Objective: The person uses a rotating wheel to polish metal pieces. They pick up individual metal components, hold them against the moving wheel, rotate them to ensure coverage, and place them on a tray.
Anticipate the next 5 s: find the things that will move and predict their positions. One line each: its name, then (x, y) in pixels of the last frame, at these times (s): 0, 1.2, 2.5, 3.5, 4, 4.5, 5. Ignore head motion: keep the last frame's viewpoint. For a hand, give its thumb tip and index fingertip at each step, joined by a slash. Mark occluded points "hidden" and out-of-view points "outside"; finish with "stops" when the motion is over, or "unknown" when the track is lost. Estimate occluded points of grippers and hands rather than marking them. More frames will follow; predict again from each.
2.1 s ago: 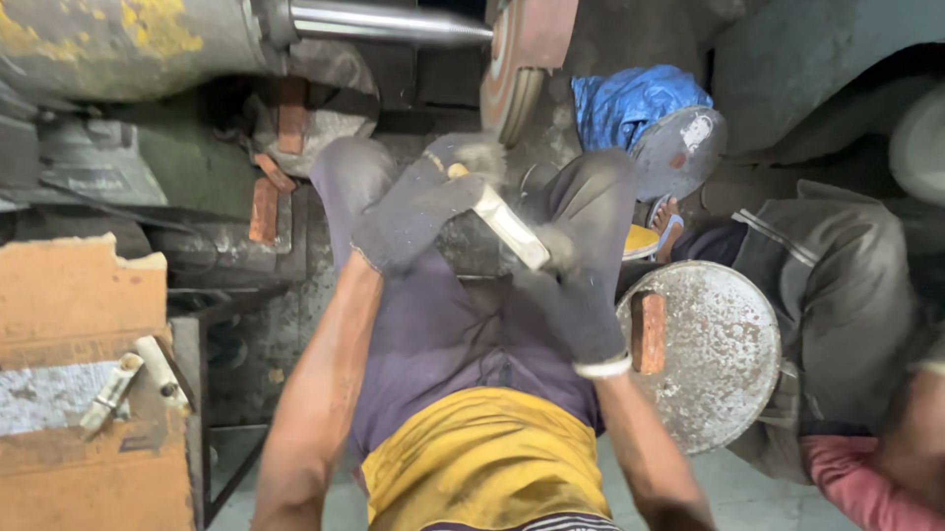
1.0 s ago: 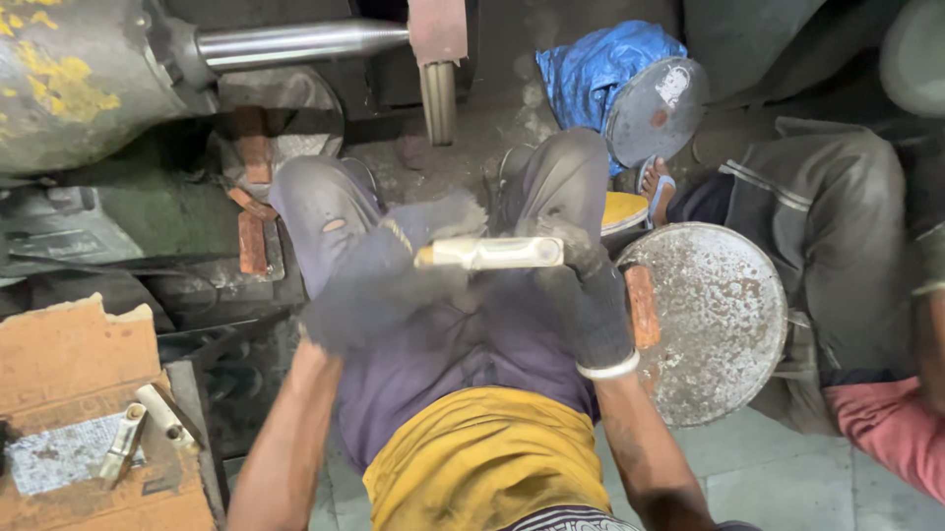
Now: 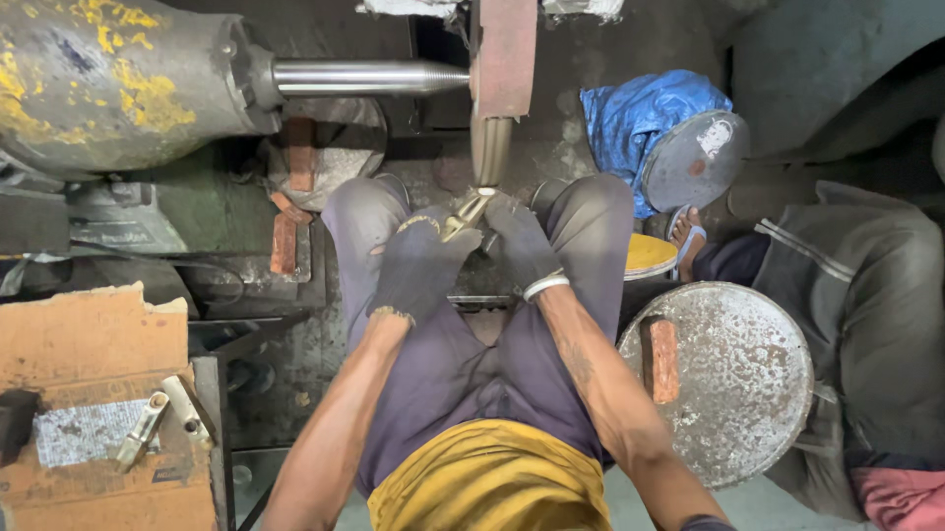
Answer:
brass handle piece: (467, 212) (513, 290) (488, 230) (479, 221) (503, 356) (532, 281) (511, 210)
left hand: (472, 244)/(467, 236) (493, 356)/(481, 345) (479, 205)/(493, 203) (452, 197)/(469, 201) (470, 308)/(495, 309) (471, 287)/(488, 270) (472, 203)/(478, 217)
right hand: (487, 210)/(472, 206) (504, 334)/(497, 314) (481, 233)/(467, 228) (474, 209)/(460, 223) (508, 388)/(492, 351) (547, 310)/(572, 258) (537, 226)/(524, 221)

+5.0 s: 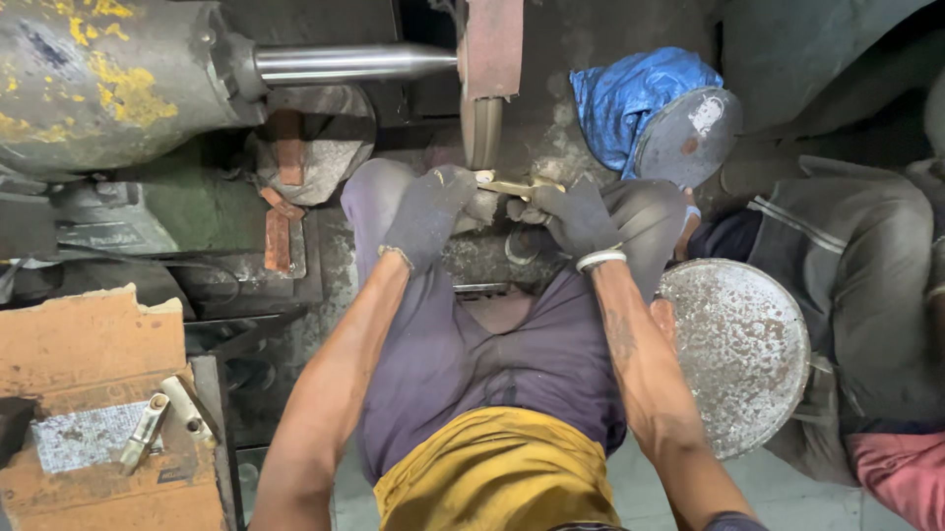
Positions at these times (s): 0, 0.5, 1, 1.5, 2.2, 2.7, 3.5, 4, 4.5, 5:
brass handle piece: (509, 187) (493, 179) (494, 187) (549, 279) (505, 226) (497, 181) (483, 178) (481, 175) (485, 174) (491, 172)
left hand: (469, 181)/(476, 195) (459, 174)/(469, 183) (453, 178)/(451, 185) (468, 298)/(486, 280) (446, 224)/(465, 211) (450, 178)/(466, 190) (446, 168)/(459, 193) (442, 163)/(462, 186) (447, 173)/(456, 178) (452, 162)/(471, 186)
right hand: (536, 203)/(522, 199) (522, 185)/(520, 179) (518, 188)/(517, 191) (570, 310)/(576, 259) (528, 246)/(547, 194) (515, 194)/(509, 191) (518, 161)/(507, 171) (514, 158)/(498, 171) (519, 159)/(511, 172) (523, 157)/(509, 185)

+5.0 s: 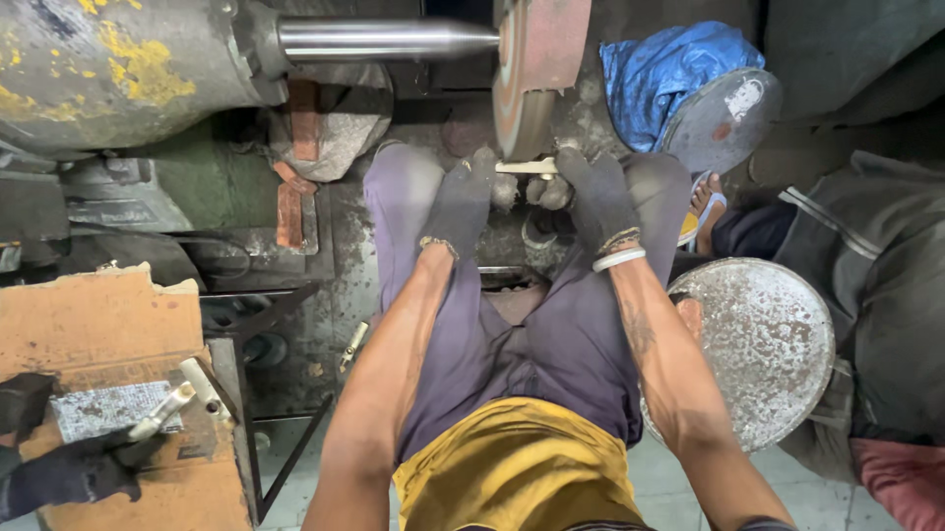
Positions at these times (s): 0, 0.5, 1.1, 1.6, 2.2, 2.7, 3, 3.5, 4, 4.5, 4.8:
brass handle piece: (524, 167) (555, 234) (607, 318) (546, 196) (529, 162) (517, 165) (518, 168) (516, 170) (514, 166) (549, 305) (562, 324)
left hand: (484, 154)/(500, 179) (499, 210)/(518, 224) (532, 301)/(550, 288) (505, 196)/(516, 210) (493, 156)/(497, 173) (481, 159)/(490, 174) (476, 170)/(482, 170) (476, 166)/(485, 171) (478, 160)/(479, 172) (531, 237)/(548, 249) (527, 259)/(540, 255)
right hand: (561, 153)/(544, 182) (585, 232)/(575, 225) (634, 342)/(666, 269) (588, 193)/(578, 181) (559, 149)/(560, 155) (554, 154)/(552, 161) (551, 155)/(548, 166) (555, 156)/(550, 152) (549, 148)/(540, 154) (557, 364)/(533, 322) (559, 403)/(532, 352)

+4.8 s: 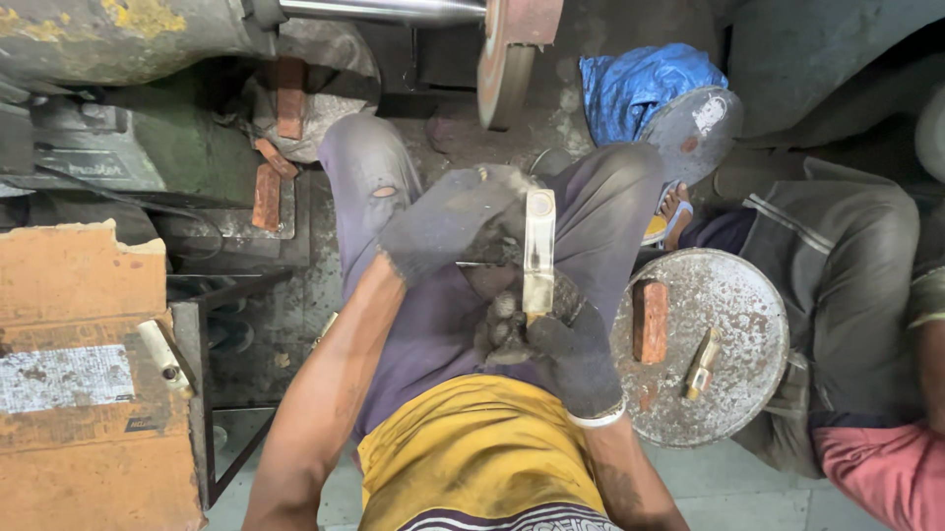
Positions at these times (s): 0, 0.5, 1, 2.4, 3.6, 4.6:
brass handle piece: (539, 254) (514, 240) (288, 269) (28, 388) stops
brass handle piece: (164, 358) (164, 358) (164, 358) (144, 353) (93, 333) hidden
left hand: (508, 203)/(520, 205) (474, 267)/(491, 263) (334, 276)/(349, 275) (176, 374)/(134, 383) (103, 371)/(115, 359) (433, 218)/(415, 199)
right hand: (533, 325)/(509, 287) (525, 310)/(496, 262) (400, 334)/(394, 285) (465, 291)/(468, 248) (500, 276)/(513, 229) (684, 375)/(701, 384)

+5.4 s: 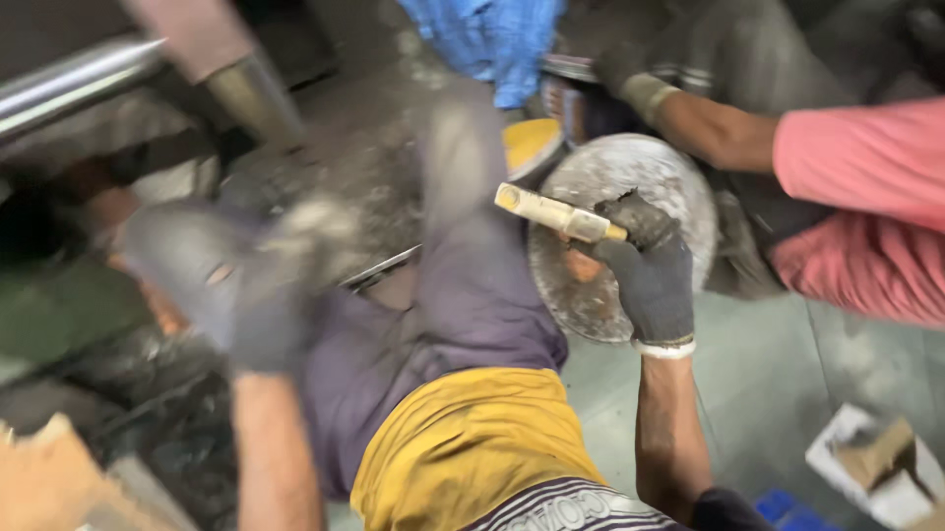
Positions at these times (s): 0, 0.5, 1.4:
brass handle piece: (560, 215) (408, 256) (303, 145)
left hand: (303, 248)/(335, 233) (329, 264)/(359, 257) (252, 135)/(257, 120)
right hand: (602, 244)/(596, 225) (460, 267)/(455, 228) (337, 160)/(327, 153)

